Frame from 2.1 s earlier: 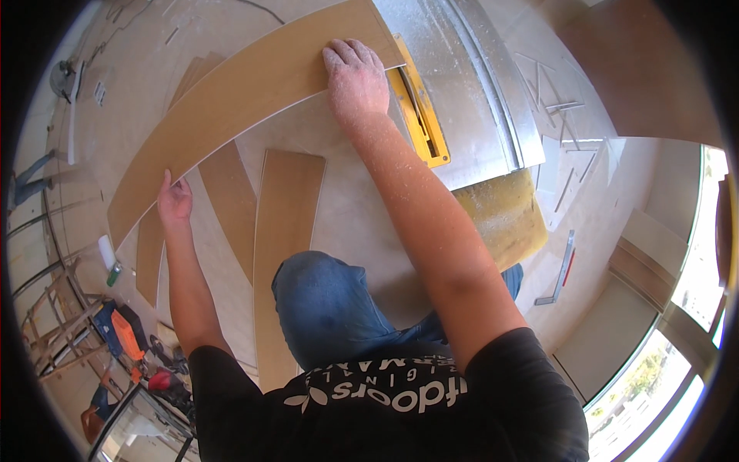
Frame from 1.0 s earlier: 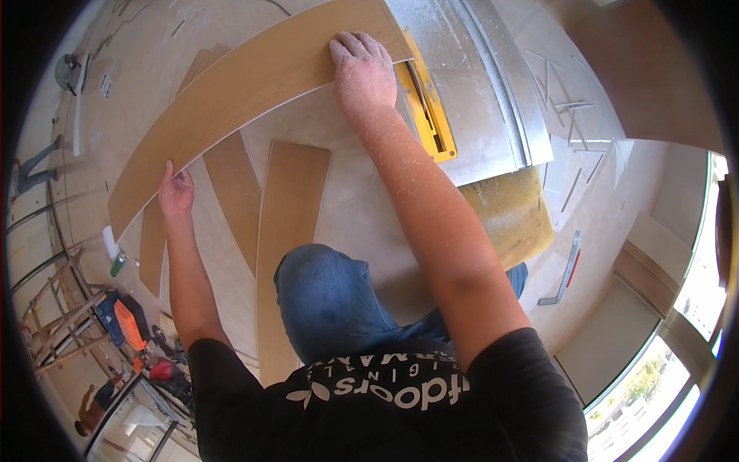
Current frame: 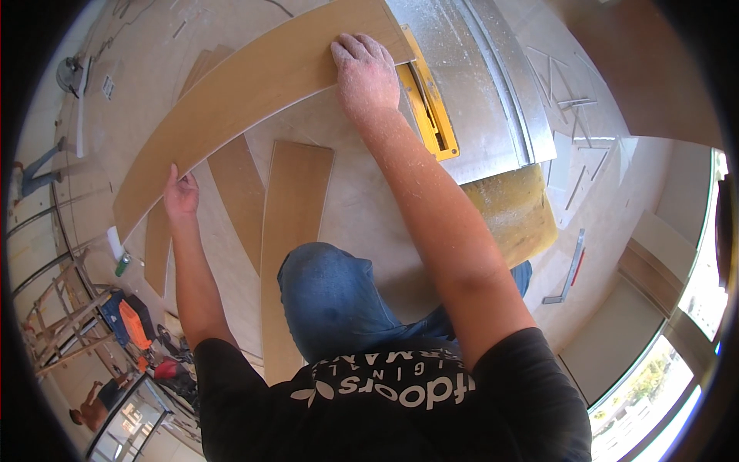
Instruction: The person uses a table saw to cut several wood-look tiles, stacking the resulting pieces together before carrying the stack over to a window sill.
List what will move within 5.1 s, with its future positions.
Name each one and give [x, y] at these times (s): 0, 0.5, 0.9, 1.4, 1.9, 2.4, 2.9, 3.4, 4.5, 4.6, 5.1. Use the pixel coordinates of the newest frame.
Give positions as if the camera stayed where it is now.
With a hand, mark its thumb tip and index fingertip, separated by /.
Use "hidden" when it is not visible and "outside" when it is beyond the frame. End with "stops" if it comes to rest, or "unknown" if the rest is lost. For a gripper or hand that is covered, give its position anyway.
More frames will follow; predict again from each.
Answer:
wood-look tile plank: [244, 89] [245, 92] [246, 93] [247, 97] [249, 103] [250, 108] [251, 113] [251, 119] [250, 132] [251, 134] [252, 139]
left hand: [173, 166]/[175, 160] [175, 167]/[177, 163] [176, 171]/[177, 165] [176, 174]/[178, 168] [177, 179]/[178, 171] [178, 185]/[179, 178] [179, 189]/[181, 183] [181, 192]/[183, 185] [185, 202]/[186, 194] stops
right hand: [345, 65]/[339, 44] [348, 71]/[341, 48] [349, 72]/[342, 49] [351, 77]/[344, 55] [353, 83]/[347, 61] [357, 90]/[346, 67] [360, 96]/[349, 73] [360, 102]/[353, 78] [370, 117]/[357, 92] [370, 119]/[357, 94] [371, 126]/[362, 99]

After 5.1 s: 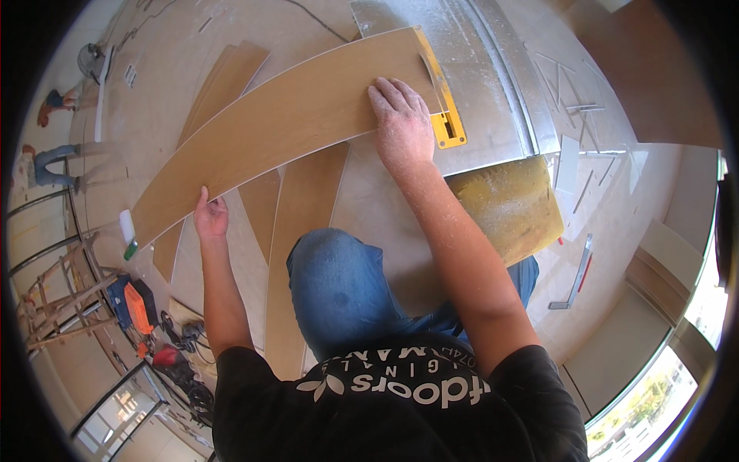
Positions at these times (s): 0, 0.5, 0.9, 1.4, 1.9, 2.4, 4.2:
wood-look tile plank: [273, 125] [274, 129] [276, 131] [276, 135] [277, 140] [279, 143] [279, 151]
right hand: [384, 115]/[377, 90] [385, 119]/[378, 96] [387, 122]/[380, 99] [389, 128]/[382, 104] [390, 133]/[383, 109] [392, 137]/[385, 113] [396, 147]/[386, 120]

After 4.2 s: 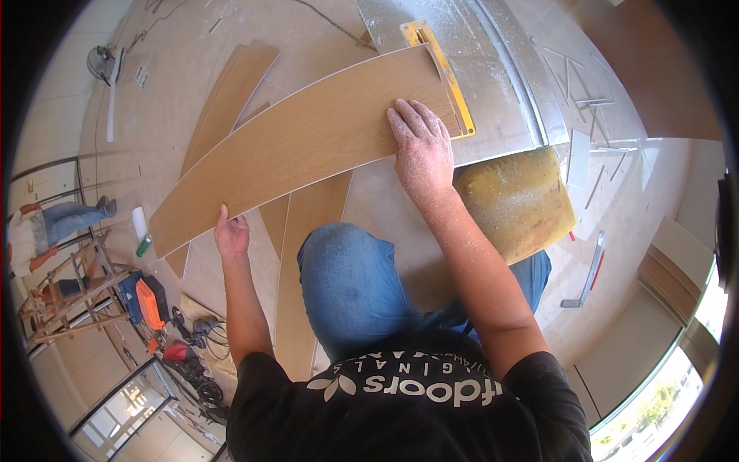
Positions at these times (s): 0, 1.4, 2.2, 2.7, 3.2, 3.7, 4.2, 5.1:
wood-look tile plank: [291, 143] [228, 214] [196, 150] [236, 60] stops
wood-look tile plank: [300, 231] [300, 231] [300, 231] [300, 231] [256, 218] [297, 284] [275, 319] [198, 140]
thin tile offcut strip: [448, 87] [488, 115] [401, 164] [403, 157] [398, 161] hidden hidden hidden
left hand: [223, 206]/[223, 199] [211, 264]/[208, 259] [206, 173]/[207, 174] [278, 193]/[272, 190] [334, 216]/[304, 207] [324, 309]/[333, 304] [296, 310]/[295, 306] [173, 212]/[173, 206]
right hand: [406, 139]/[396, 112] [512, 139]/[515, 137] [420, 162]/[414, 158] [419, 166]/[409, 158] [412, 162]/[402, 155] [407, 155]/[406, 155] [404, 159]/[405, 156] [338, 69]/[331, 48]

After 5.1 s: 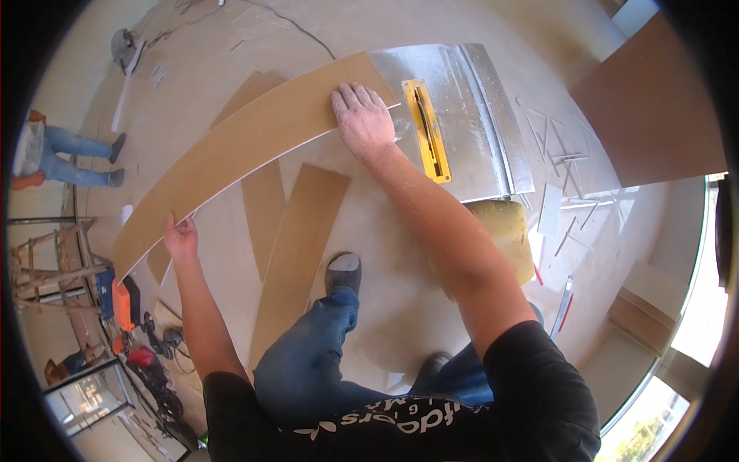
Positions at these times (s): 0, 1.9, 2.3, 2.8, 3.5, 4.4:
wood-look tile plank: [237, 144] [275, 109] [278, 109] stops
left hand: [168, 214]/[170, 209] [200, 161]/[199, 159] stops
right hand: [342, 113]/[340, 94] [372, 98]/[372, 83] [373, 99]/[372, 82] stops

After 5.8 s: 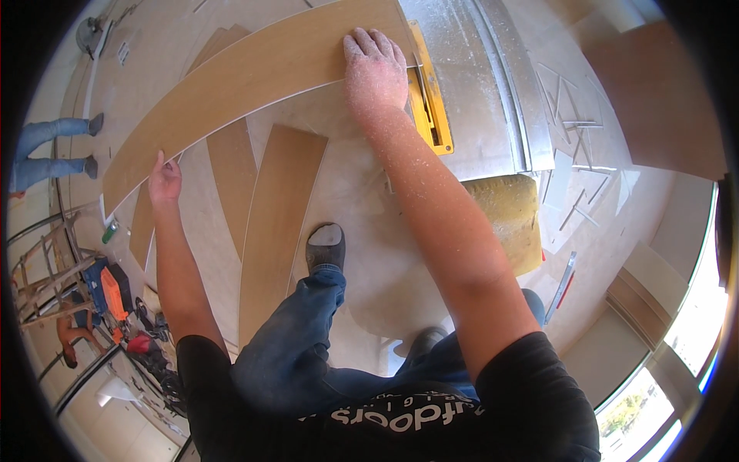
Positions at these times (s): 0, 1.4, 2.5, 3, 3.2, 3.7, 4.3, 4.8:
wood-look tile plank: [240, 80] [243, 90] [243, 100] [245, 103] [244, 105] [248, 109] [251, 113] [257, 117]
right hand: [358, 59]/[350, 37] [364, 75]/[356, 50] [362, 89]/[359, 61] [365, 95]/[362, 67] [363, 96]/[360, 68] [365, 102]/[363, 73] [365, 109]/[363, 80] [371, 119]/[367, 89]

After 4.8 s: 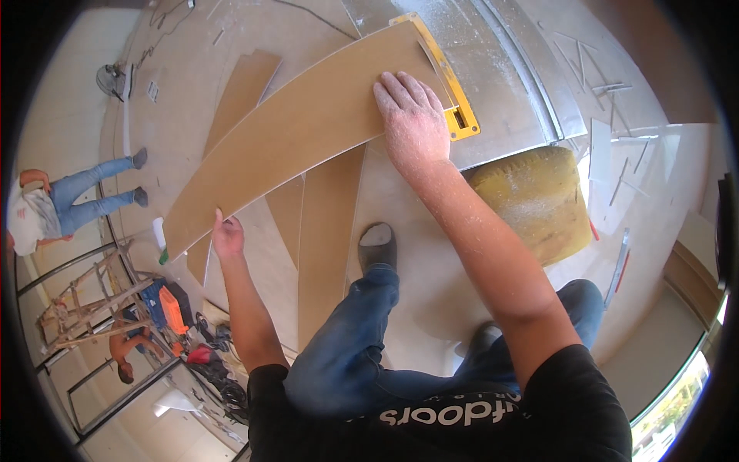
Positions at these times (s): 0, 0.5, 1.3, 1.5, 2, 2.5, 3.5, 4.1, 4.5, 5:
wood-look tile plank: [289, 131] [288, 134] [293, 141] [294, 142] [295, 145] [296, 148] [298, 151] [301, 156] [301, 198] [223, 205]
left hand: [216, 211]/[214, 205] [215, 215]/[215, 210] [219, 222]/[218, 216] [220, 224]/[219, 217] [221, 226]/[221, 220] [222, 229]/[221, 222] [223, 232]/[222, 225] [225, 236]/[224, 229] [222, 280]/[222, 271] [203, 272]/[199, 270]
right hand: [393, 113]/[383, 86] [391, 119]/[384, 91] [399, 128]/[387, 99] [398, 130]/[389, 101] [400, 134]/[391, 105] unknown

